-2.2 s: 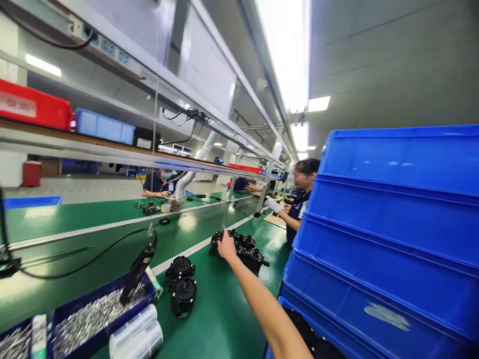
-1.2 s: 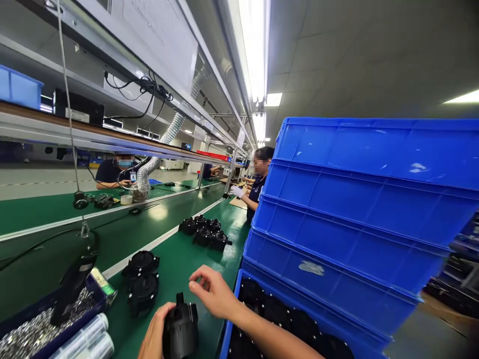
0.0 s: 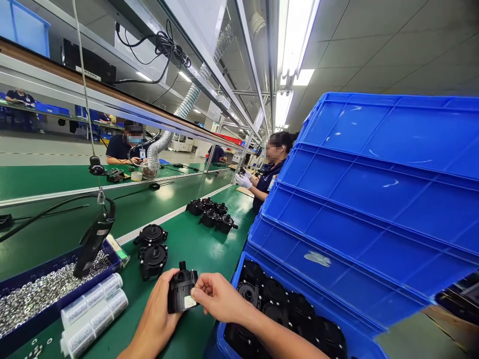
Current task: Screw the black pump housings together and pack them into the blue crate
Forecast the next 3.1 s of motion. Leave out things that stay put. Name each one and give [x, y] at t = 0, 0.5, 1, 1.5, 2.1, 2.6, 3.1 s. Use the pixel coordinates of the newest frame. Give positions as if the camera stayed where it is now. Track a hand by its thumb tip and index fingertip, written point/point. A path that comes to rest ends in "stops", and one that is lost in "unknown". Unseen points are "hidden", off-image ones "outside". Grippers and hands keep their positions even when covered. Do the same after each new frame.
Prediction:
right hand: [191, 295]/[197, 299] [191, 294]/[197, 300] [194, 295]/[195, 299] [194, 295]/[196, 298] [187, 306]/[194, 272] [180, 316]/[190, 274] [195, 295]/[189, 270]

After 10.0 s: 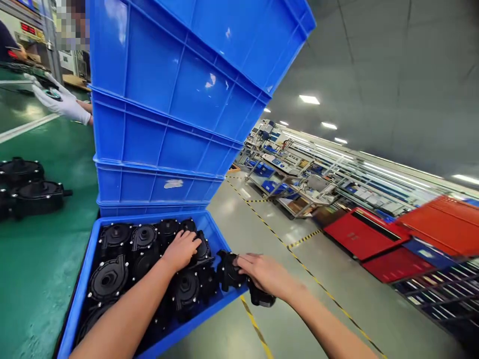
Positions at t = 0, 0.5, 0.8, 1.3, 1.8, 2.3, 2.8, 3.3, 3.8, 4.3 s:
black pump housing: [260, 289] [239, 282] [223, 242] [217, 243] [224, 234] [231, 226] [216, 230] [205, 235] [201, 239] hidden
small white label sticker: hidden [239, 296] [215, 248] [214, 246] [218, 232] [222, 219] hidden hidden hidden hidden
black pump housing: [197, 249] [198, 248] [197, 251] [199, 252] [195, 242] [200, 244] [196, 251] [189, 241] [179, 245] hidden
left hand: [194, 252]/[200, 246] [198, 243]/[201, 243] [195, 247]/[201, 245] [198, 251]/[202, 245] [201, 248]/[205, 242] [192, 244]/[201, 243] [193, 246]/[196, 249] [190, 241]/[191, 234] [172, 244]/[178, 240] [177, 243]/[188, 240]
right hand: [242, 267]/[239, 272] [220, 259]/[210, 250] [221, 214]/[220, 214] [225, 222]/[223, 231] unknown

